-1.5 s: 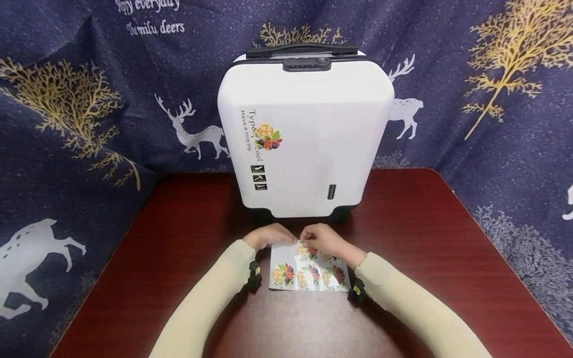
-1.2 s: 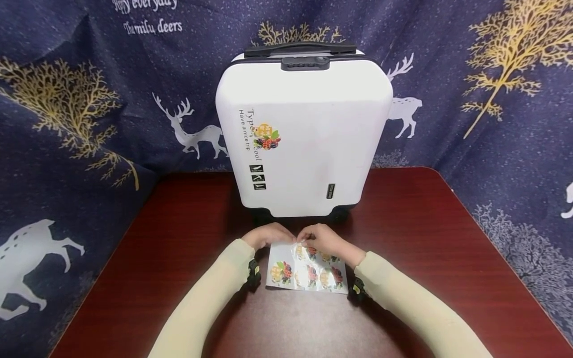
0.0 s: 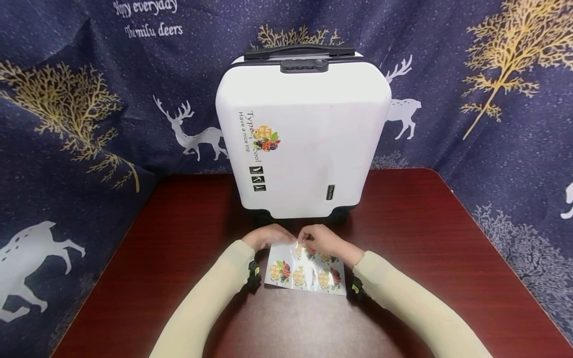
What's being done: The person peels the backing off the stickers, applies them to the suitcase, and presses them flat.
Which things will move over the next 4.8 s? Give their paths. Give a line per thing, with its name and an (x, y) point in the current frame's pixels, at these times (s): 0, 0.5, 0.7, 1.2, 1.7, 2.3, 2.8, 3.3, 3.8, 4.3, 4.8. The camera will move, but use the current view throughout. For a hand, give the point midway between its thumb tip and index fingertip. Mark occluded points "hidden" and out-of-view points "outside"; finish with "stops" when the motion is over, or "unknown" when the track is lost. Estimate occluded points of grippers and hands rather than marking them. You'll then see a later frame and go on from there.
fruit sticker: (305, 253) (309, 251) (309, 251) (309, 250) (309, 251) (312, 250) (315, 250) (317, 251) (319, 251) (319, 250) (318, 246)
right hand: (300, 245) (303, 244) (303, 244) (304, 243) (305, 245) (309, 245) (313, 245) (317, 244) (319, 243) (321, 241) (320, 238)

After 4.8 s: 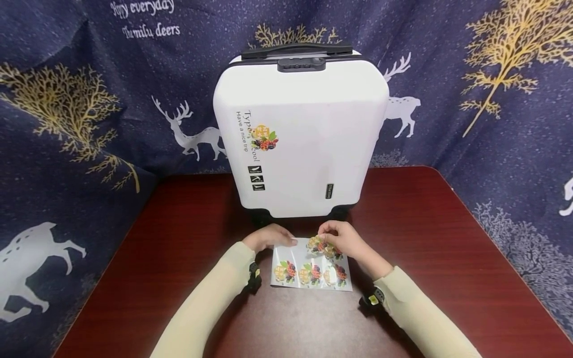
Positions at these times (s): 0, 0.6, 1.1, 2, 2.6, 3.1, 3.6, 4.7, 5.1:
fruit sticker: (318, 245) (314, 238) (309, 222) (306, 181) (307, 164) (305, 157) (304, 151) (304, 140) (303, 139)
right hand: (319, 237) (316, 230) (315, 214) (314, 175) (317, 156) (316, 150) (314, 144) (316, 135) (315, 133)

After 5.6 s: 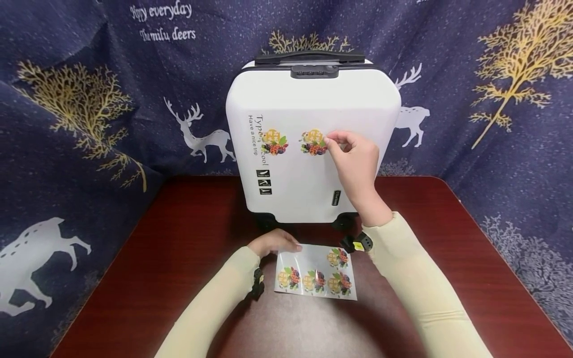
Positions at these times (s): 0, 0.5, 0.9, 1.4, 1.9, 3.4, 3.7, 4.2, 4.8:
right hand: (325, 136) (326, 134) (326, 134) (329, 137) (334, 155) (340, 219) (340, 228) (339, 237) (339, 249)

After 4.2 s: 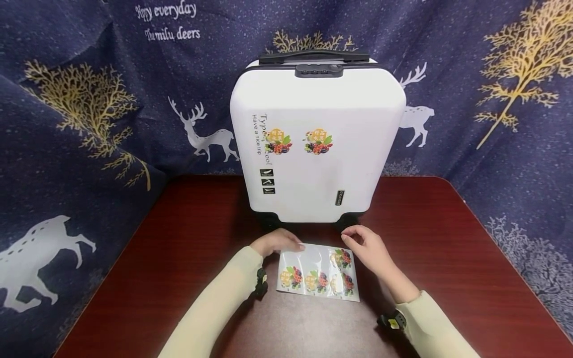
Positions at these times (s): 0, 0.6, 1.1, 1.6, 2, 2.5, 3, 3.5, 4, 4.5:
left hand: (302, 250) (302, 250) (302, 250) (302, 250) (302, 250) (303, 249) (305, 241) (317, 240) (323, 246) (320, 253)
right hand: (343, 237) (342, 249) (340, 253) (340, 254) (340, 255) (340, 256) (340, 256) (336, 256) stops

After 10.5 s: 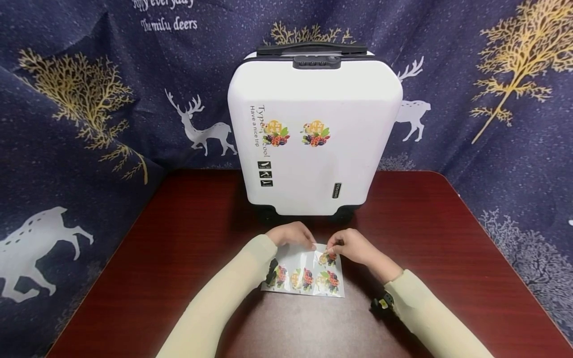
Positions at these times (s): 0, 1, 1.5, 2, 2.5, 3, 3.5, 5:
fruit sticker: (328, 257) (330, 257) (330, 258) (332, 257) (334, 257) (338, 246) (339, 229) (359, 189)
right hand: (328, 252) (332, 252) (333, 253) (334, 252) (338, 250) (343, 241) (346, 226) (370, 186)

